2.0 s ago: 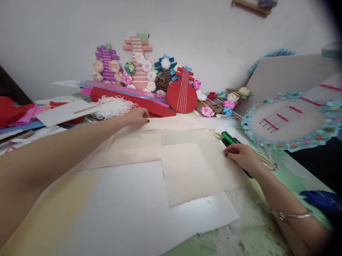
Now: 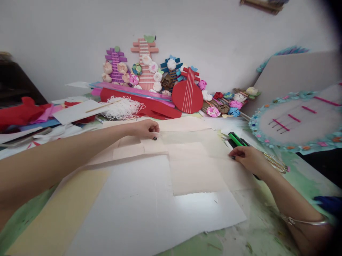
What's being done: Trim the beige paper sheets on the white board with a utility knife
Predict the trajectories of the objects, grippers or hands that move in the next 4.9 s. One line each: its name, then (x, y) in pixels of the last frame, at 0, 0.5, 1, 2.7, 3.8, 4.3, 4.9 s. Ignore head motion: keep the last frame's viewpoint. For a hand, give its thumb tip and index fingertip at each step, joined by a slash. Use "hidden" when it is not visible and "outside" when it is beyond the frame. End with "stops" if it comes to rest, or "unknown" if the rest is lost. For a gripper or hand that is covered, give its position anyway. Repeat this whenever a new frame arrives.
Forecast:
large beige paper sheet: (170, 147) (170, 147) (167, 149) (162, 150) (152, 149) stops
small yellow paper rectangle: (69, 206) (69, 206) (69, 206) (120, 194) (191, 183) stops
left hand: (159, 136)/(159, 134) (157, 138)/(157, 132) (157, 140)/(160, 134) (129, 161)/(125, 165) (168, 195)/(169, 181) (167, 187)/(165, 163) (166, 187)/(166, 164)
right hand: (236, 157)/(229, 157) (234, 156)/(229, 157) (235, 161)/(233, 152) (202, 194)/(189, 181) (196, 178)/(193, 178) stops

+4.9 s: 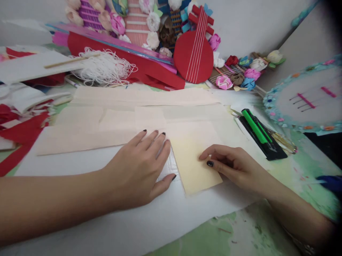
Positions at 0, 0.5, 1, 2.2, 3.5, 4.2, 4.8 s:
small yellow paper rectangle: (194, 164) (194, 164) (194, 164) (195, 165) (194, 164) (194, 164) (207, 168)
left hand: (171, 171)/(169, 143) (171, 172)/(169, 143) (171, 172)/(170, 144) (170, 171)/(171, 143) (170, 173)/(171, 144) (174, 180)/(187, 174) (196, 182)/(192, 161)

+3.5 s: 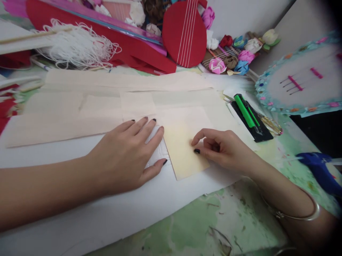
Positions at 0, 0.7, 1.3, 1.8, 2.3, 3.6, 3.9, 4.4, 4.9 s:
small yellow paper rectangle: (185, 149) (185, 148) (198, 151) stops
green utility knife: (246, 111) (246, 111) (246, 111) (247, 110) (259, 97) (236, 125) (237, 124) (240, 137) (237, 142)
left hand: (161, 158)/(162, 130) (164, 164)/(178, 158) (187, 165)/(183, 146) (195, 164)/(187, 146) (196, 165)/(189, 143) (197, 166)/(194, 142) (198, 166)/(194, 144) (198, 164)/(192, 144) (197, 164)/(191, 143)
right hand: (198, 150)/(194, 148) (199, 150)/(193, 148) (201, 150)/(193, 148) (253, 108)/(255, 109) (256, 99)/(256, 105) (207, 123)/(210, 114) (212, 118)/(208, 106) (205, 126)/(203, 118) (205, 132)/(198, 118)

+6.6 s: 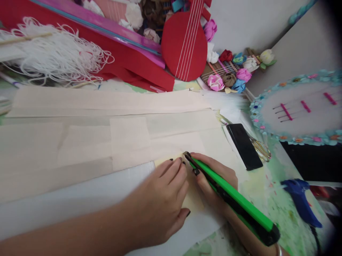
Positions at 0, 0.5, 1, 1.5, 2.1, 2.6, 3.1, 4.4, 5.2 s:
green utility knife: (231, 193) (232, 197) (232, 197) (234, 199) (232, 198) (230, 198) (227, 198) (233, 211) (241, 215)
left hand: (191, 211)/(186, 181) (191, 211)/(185, 181) (191, 210)/(186, 181) (191, 210)/(185, 180) (190, 209)/(186, 179) (189, 210)/(190, 179) (186, 208)/(187, 178) (187, 209)/(188, 174) (187, 210)/(190, 174)
right hand: (201, 171)/(192, 157) (201, 173)/(192, 158) (202, 172)/(191, 158) (203, 173)/(192, 159) (202, 175)/(193, 160) (202, 177)/(194, 163) (203, 179)/(195, 165) (204, 185)/(197, 172) (204, 185)/(195, 169)

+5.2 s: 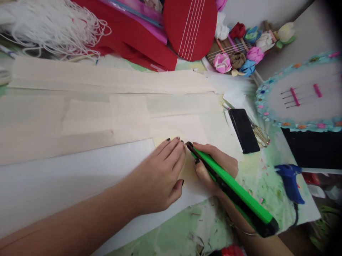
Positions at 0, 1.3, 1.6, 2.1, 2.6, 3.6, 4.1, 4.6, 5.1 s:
green utility knife: (231, 185) (232, 191) (233, 193) (238, 199) (239, 198) (240, 201) (237, 205) (235, 205) (234, 203)
right hand: (200, 161)/(192, 147) (204, 165)/(197, 155) (204, 166)/(196, 156) (207, 170)/(198, 159) (210, 171)/(200, 159) (208, 173)/(199, 161) (207, 175)/(199, 162) stops

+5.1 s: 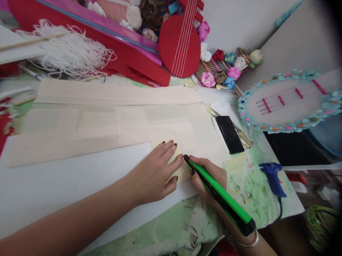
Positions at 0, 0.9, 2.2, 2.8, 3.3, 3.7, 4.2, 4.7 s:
green utility knife: (219, 191) (219, 197) (225, 201) (222, 204) (222, 205) (225, 205) (228, 210) (229, 212)
left hand: (176, 177)/(182, 158) (176, 177)/(181, 159) (176, 177)/(182, 159) (174, 175)/(183, 161) (175, 175)/(183, 161) (174, 175)/(183, 162) (174, 174)/(183, 164) (175, 174)/(184, 165)
right hand: (196, 172)/(190, 161) (197, 175)/(191, 163) (199, 178)/(192, 164) (199, 179)/(192, 166) (199, 180)/(192, 168) (200, 182)/(193, 169) (202, 183)/(193, 172) (203, 185)/(194, 173)

